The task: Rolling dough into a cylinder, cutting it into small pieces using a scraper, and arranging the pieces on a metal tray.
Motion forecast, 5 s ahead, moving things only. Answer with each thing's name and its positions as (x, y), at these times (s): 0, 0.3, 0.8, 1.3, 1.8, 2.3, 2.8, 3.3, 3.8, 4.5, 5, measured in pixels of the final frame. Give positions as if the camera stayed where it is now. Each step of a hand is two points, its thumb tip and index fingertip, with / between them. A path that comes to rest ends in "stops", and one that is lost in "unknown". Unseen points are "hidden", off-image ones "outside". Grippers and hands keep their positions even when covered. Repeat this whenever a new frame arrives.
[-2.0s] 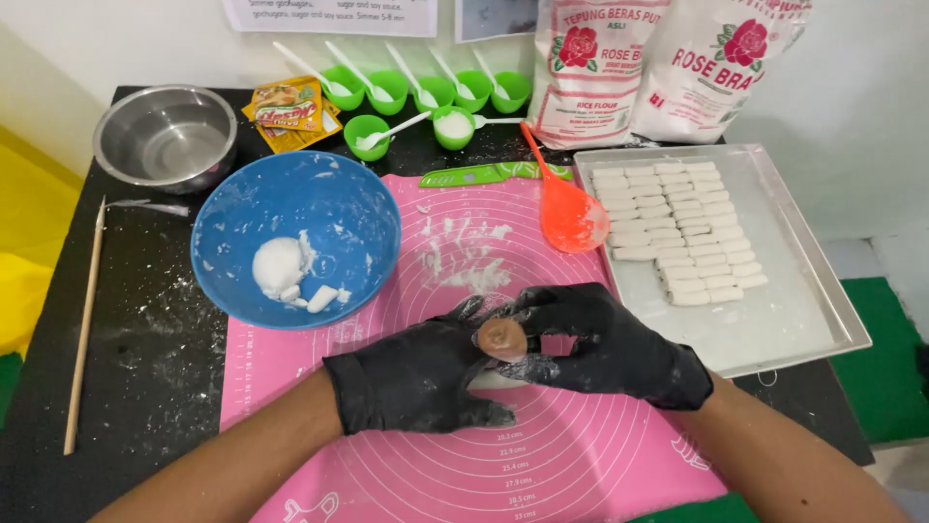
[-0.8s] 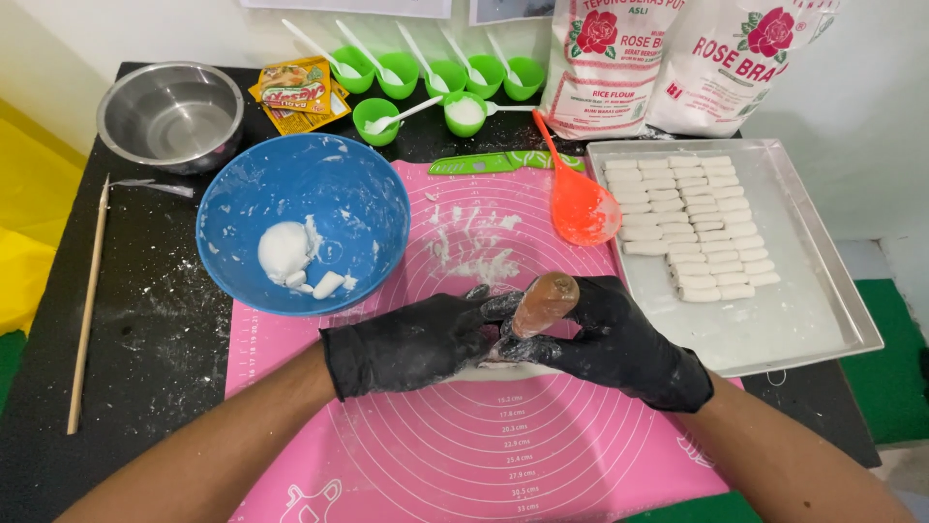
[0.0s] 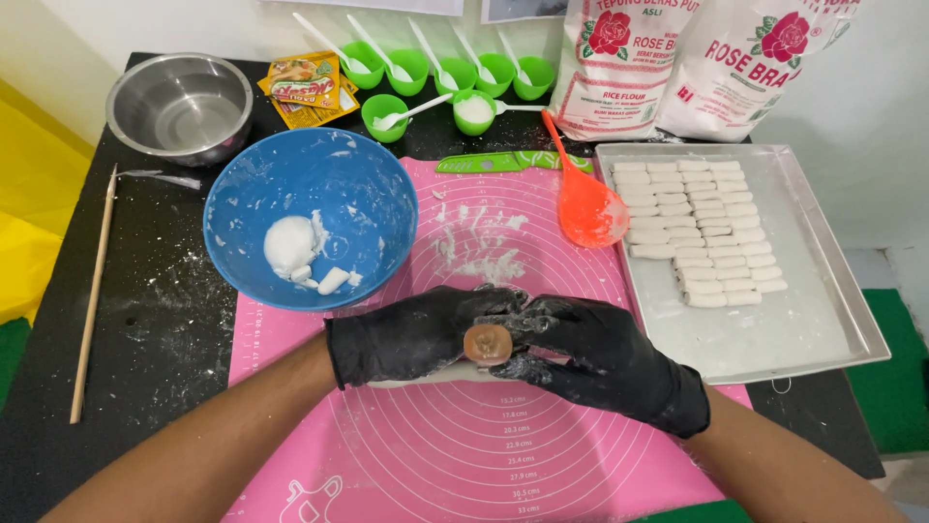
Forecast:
wooden-handled metal scraper: (488, 346) (534, 317) (511, 350) (513, 358) (452, 346) (455, 346) (456, 349) (455, 351) (439, 366) (433, 394) (414, 407)
left hand: (516, 370)/(530, 353) (504, 329)/(524, 321) (498, 332)/(535, 310) (487, 326)/(526, 304) (484, 331)/(512, 314) (481, 331)/(503, 321) (487, 330)/(501, 326) (494, 327)/(500, 329) (497, 329)/(497, 340) (499, 332)/(506, 336) (491, 328)/(527, 322)
right hand: (504, 366)/(509, 336) (536, 345)/(548, 308) (491, 364)/(512, 323) (490, 389)/(498, 360) (445, 376)/(456, 329) (443, 369)/(455, 332) (449, 369)/(455, 337) (454, 372)/(458, 344) (436, 378)/(441, 355) (429, 408)/(435, 359) (433, 411)/(416, 375)

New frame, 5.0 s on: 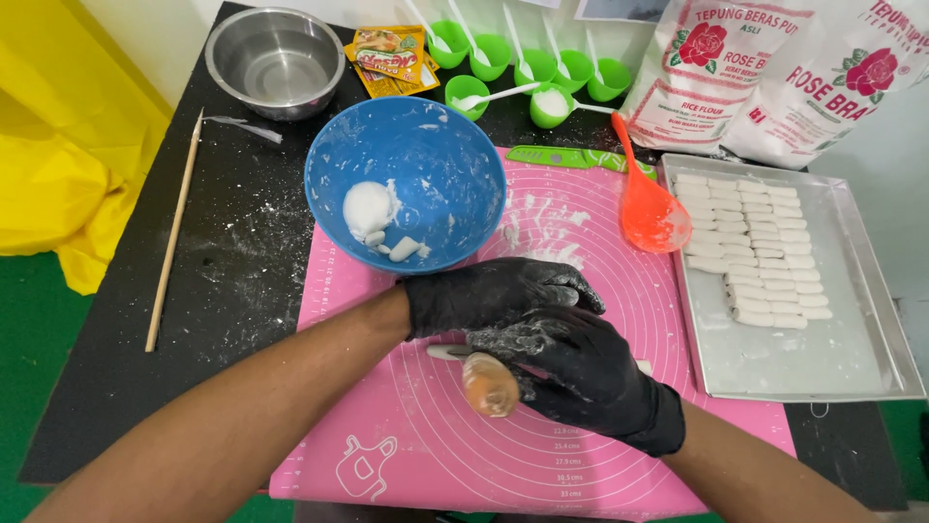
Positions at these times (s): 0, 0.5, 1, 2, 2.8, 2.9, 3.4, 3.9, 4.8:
wooden-handled metal scraper: (486, 378) (512, 377) (699, 259) (700, 326) (701, 329) (700, 330) (701, 332) (698, 353) (688, 341)
left hand: (564, 313)/(597, 312) (535, 298)/(560, 303) (582, 314)/(598, 315) (575, 382)/(618, 333) (577, 383)/(625, 341) (576, 383)/(621, 341) (577, 381)/(626, 349) stops
right hand: (505, 384)/(490, 347) (531, 407)/(508, 346) (670, 296)/(701, 217) (685, 358)/(663, 343) (690, 360)/(659, 349) (683, 363)/(657, 350) (687, 364)/(655, 349) (680, 379)/(649, 363) (667, 363)/(638, 349)

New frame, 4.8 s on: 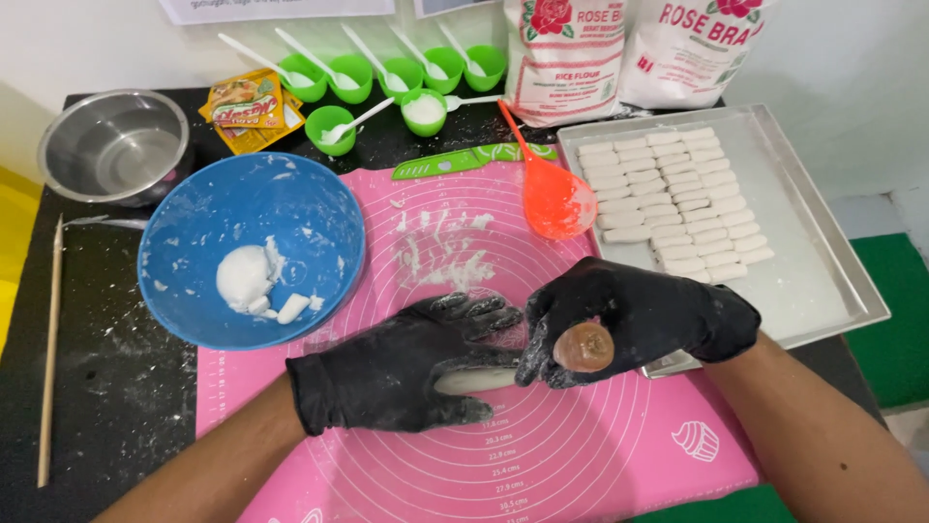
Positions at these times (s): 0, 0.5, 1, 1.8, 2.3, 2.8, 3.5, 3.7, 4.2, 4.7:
wooden-handled metal scraper: (576, 350) (575, 348) (580, 299) (537, 346) (537, 352) (535, 365) (518, 374) (515, 370) (509, 383) (536, 341)
left hand: (487, 415)/(528, 364) (485, 415)/(525, 365) (485, 393)/(527, 340) (467, 356)/(498, 333) (468, 352)/(499, 328) (469, 352)/(494, 344) (471, 354)/(500, 339) (484, 351)/(507, 340) (484, 335)/(502, 336) (448, 316)/(478, 293)
right hand: (552, 382)/(531, 368) (549, 382)/(536, 363) (551, 339)/(525, 323) (502, 386)/(486, 375) (501, 392)/(482, 378) (501, 400)/(482, 383) (493, 412)/(473, 383) (498, 405)/(482, 381) (488, 412)/(470, 374) (479, 363)/(467, 350)

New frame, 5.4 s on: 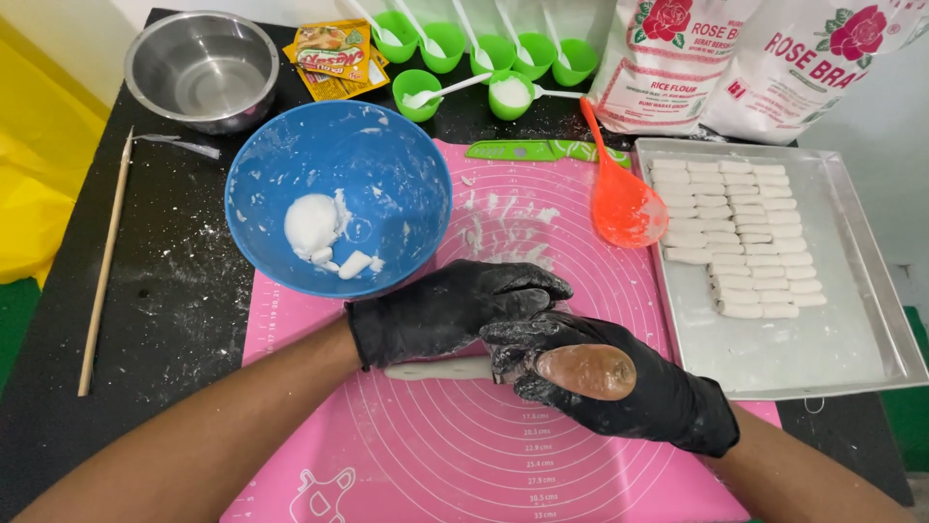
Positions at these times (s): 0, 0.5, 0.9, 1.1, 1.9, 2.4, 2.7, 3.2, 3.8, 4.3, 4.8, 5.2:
wooden-handled metal scraper: (563, 368) (560, 369) (555, 370) (544, 375) (598, 325) (485, 372) (493, 372) (494, 367) (494, 367) (493, 368) (490, 358) (476, 355)
left hand: (527, 324)/(568, 299) (527, 325)/(567, 302) (527, 327)/(567, 305) (526, 293)/(565, 294) (532, 270)/(572, 281) (514, 225)/(559, 281) (518, 233)/(561, 283) (519, 231)/(559, 282) (520, 232)/(561, 284) (520, 233)/(559, 284) (519, 228)/(561, 283) (510, 216)/(561, 279)
right hand: (522, 384)/(503, 365) (521, 382)/(501, 371) (521, 374)/(499, 378) (519, 383)/(504, 381) (531, 356)/(537, 329) (447, 393)/(426, 368) (450, 388)/(430, 365) (456, 386)/(437, 361) (453, 388)/(433, 360) (455, 387)/(437, 356) (462, 386)/(438, 365) (458, 393)/(436, 356)

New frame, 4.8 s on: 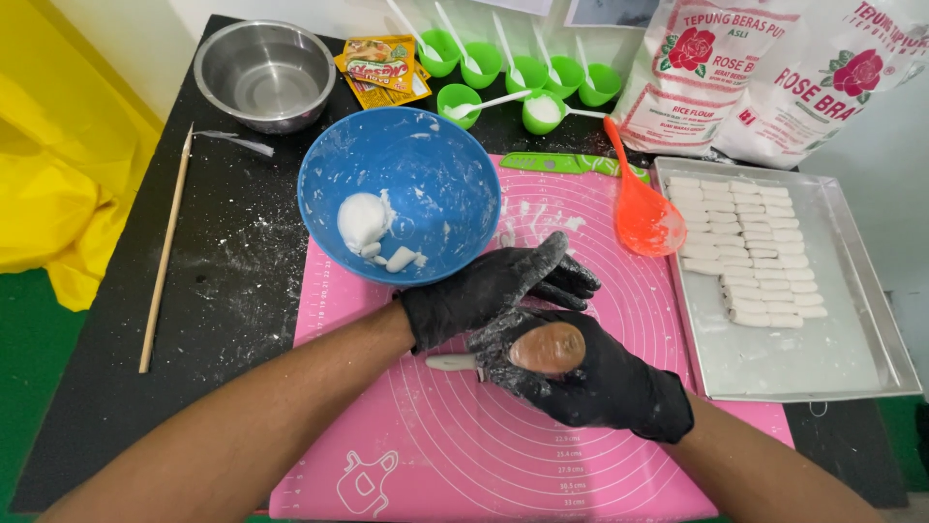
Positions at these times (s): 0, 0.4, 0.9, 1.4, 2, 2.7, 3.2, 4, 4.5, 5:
wooden-handled metal scraper: (533, 352) (518, 349) (524, 349) (618, 319) (644, 200) (608, 215) (583, 223) (675, 215) (659, 241) (657, 236)
left hand: (563, 233)/(592, 287) (552, 222)/(591, 284) (558, 221)/(592, 274) (559, 239)/(597, 260) (577, 278)/(589, 282) (570, 316)/(587, 311) (579, 300)/(584, 301) (598, 324)/(601, 309) (579, 339)/(593, 316) (574, 341)/(593, 313)
right hand: (508, 377)/(482, 357) (500, 385)/(479, 349) (486, 367)/(482, 328) (524, 335)/(537, 310) (618, 220)/(623, 197) (626, 237)/(619, 250) (594, 235)/(598, 189) (676, 246)/(675, 215) (658, 265)/(651, 231) (657, 258)/(651, 227)

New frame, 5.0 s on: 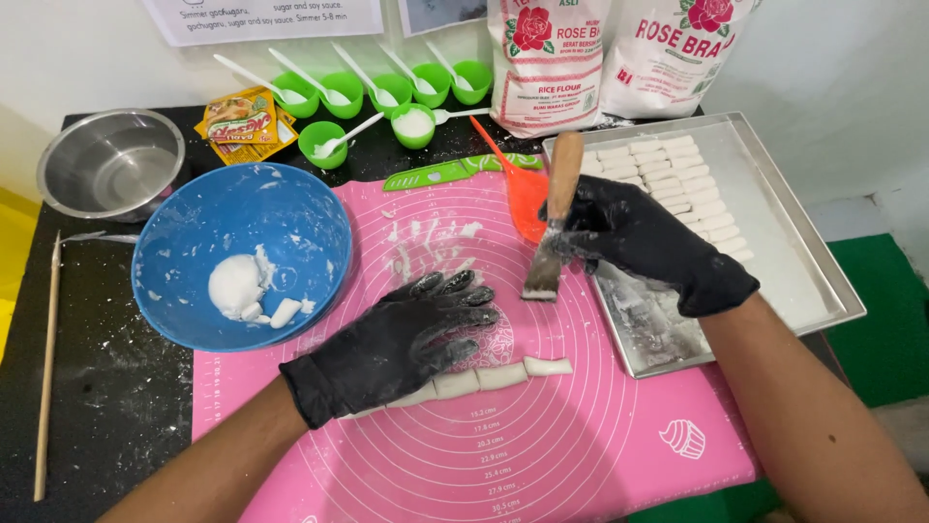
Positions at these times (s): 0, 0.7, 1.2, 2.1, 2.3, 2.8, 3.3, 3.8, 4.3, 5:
wooden-handled metal scraper: (556, 218) (546, 270) (566, 271) (537, 266) (547, 254) (548, 256) (573, 252) (574, 277) (542, 277) (548, 292)
left hand: (472, 353)/(490, 318) (477, 357)/(497, 318) (473, 350)/(491, 319) (460, 356)/(491, 319) (459, 358)/(489, 317) (457, 359)/(490, 317) (460, 353)/(490, 319) (458, 362)/(490, 319) (457, 365)/(490, 318) (463, 353)/(494, 317)
right hand: (561, 241)/(548, 210) (553, 283)/(531, 254) (576, 288)/(554, 261) (544, 286)/(524, 273) (553, 277)/(534, 265) (554, 278)/(543, 278) (579, 278)/(572, 273) (581, 302)/(574, 296) (544, 301)/(535, 303) (558, 320)/(552, 319)

